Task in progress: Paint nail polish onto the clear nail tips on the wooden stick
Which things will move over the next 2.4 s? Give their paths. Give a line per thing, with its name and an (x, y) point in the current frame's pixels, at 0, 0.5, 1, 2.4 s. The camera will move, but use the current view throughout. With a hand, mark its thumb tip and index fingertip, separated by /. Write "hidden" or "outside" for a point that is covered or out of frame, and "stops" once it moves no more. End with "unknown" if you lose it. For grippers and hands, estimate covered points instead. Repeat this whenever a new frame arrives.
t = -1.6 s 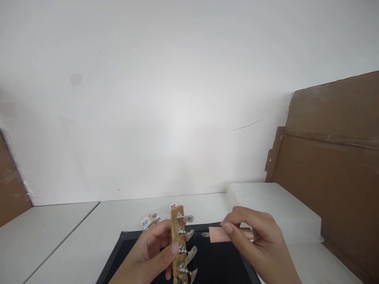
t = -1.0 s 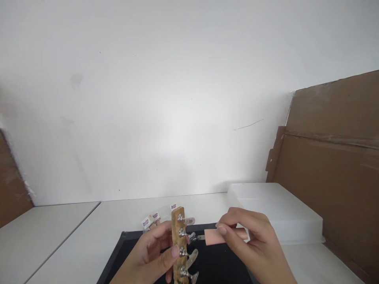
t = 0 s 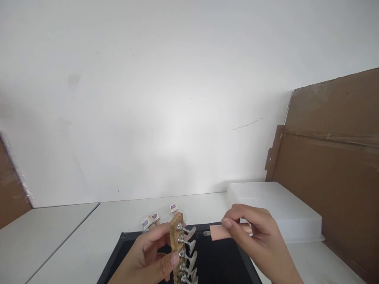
left hand: (181, 248)/(184, 221) (179, 248)/(183, 221) (181, 242)/(188, 222) (175, 233)/(184, 222)

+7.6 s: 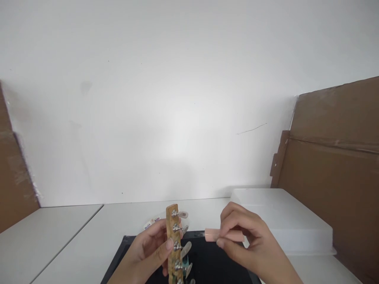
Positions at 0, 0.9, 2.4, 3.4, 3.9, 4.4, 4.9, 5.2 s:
pink-handled nail polish brush: (221, 235) (222, 246) (220, 239) (222, 236) (215, 245) (218, 235) (215, 247) (214, 240)
left hand: (177, 233)/(185, 220) (174, 229)/(184, 219) (176, 232)/(183, 227) (177, 233)/(182, 226) (179, 235)/(184, 217) (179, 237)/(182, 217) (179, 241)/(183, 220) (179, 242)/(182, 220)
right hand: (223, 240)/(223, 245) (220, 250)/(226, 254) (220, 241)/(222, 245) (220, 237)/(224, 241) (214, 246)/(217, 249) (216, 233)/(221, 241) (214, 246)/(219, 251) (213, 239)/(216, 243)

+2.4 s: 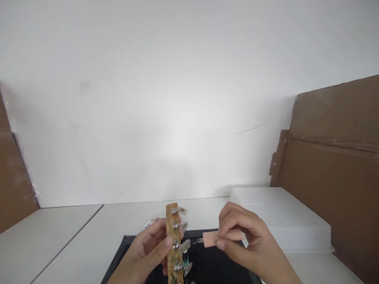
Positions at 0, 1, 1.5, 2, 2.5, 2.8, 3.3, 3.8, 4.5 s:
pink-handled nail polish brush: (220, 237) (222, 235) (215, 244) (218, 234) (215, 246) (214, 239) (218, 233) (215, 245) (224, 240)
left hand: (176, 231)/(184, 226) (177, 233)/(183, 226) (180, 234)/(185, 217) (179, 236)/(183, 217) (179, 240)/(183, 220) (179, 241)/(182, 219) (177, 249)/(182, 226) (179, 246)/(183, 224) (180, 236)/(186, 219)
right hand: (220, 240)/(222, 244) (220, 235)/(224, 240) (214, 244)/(217, 247) (216, 231)/(221, 240) (214, 245)/(219, 249) (213, 238)/(216, 242) (214, 229)/(222, 238) (211, 240)/(221, 246) (219, 228)/(222, 243)

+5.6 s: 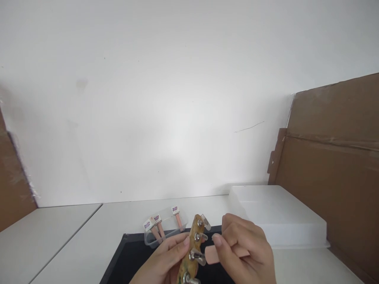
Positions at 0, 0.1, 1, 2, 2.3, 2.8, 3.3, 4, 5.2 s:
pink-handled nail polish brush: (223, 252) (226, 257) (230, 249) (229, 251) (228, 250) (225, 252) (224, 249) (224, 252) (223, 254)
left hand: (198, 233)/(206, 238) (196, 232)/(204, 239) (189, 234)/(197, 238) (193, 235)/(202, 232) (192, 235)/(204, 230) (194, 234)/(207, 232) (194, 235)/(207, 231) (195, 235)/(207, 230) (193, 234)/(205, 229)
right hand: (217, 231)/(234, 268) (219, 231)/(237, 270) (224, 225)/(236, 261) (221, 223)/(231, 260) (222, 227)/(227, 259) (217, 227)/(229, 262) (218, 232)/(223, 262) (218, 232)/(221, 265) (218, 230)/(226, 268)

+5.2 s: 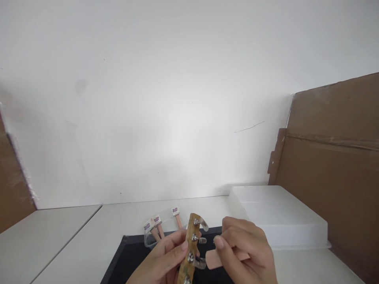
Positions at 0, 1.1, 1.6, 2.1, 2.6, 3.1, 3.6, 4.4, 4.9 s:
pink-handled nail polish brush: (223, 256) (231, 254) (225, 252) (226, 254) (226, 254) (227, 253) (227, 253) (228, 251) (223, 252)
left hand: (193, 235)/(205, 231) (186, 239)/(194, 229) (188, 236)/(197, 227) (190, 238)/(199, 229) (191, 236)/(201, 226) (189, 236)/(200, 226) (190, 235)/(201, 224) (190, 235)/(200, 227) (193, 236)/(202, 226)
right hand: (217, 232)/(226, 270) (227, 226)/(236, 264) (218, 228)/(227, 263) (219, 229)/(231, 266) (219, 231)/(231, 268) (219, 228)/(227, 267) (220, 229)/(225, 269) (222, 227)/(227, 262) (216, 231)/(223, 263)

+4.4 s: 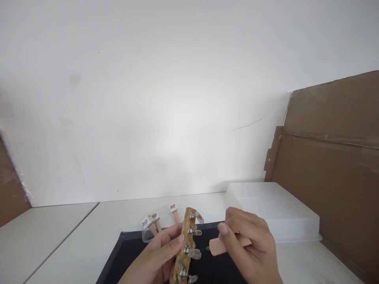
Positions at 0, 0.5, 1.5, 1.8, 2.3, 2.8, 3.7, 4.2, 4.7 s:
right hand: (221, 221)/(225, 255) (215, 225)/(222, 255) (215, 223)/(225, 261) (217, 222)/(230, 261) (218, 225)/(225, 258) (218, 220)/(229, 262) (215, 228)/(225, 257) (214, 221)/(227, 257) (216, 216)/(227, 251)

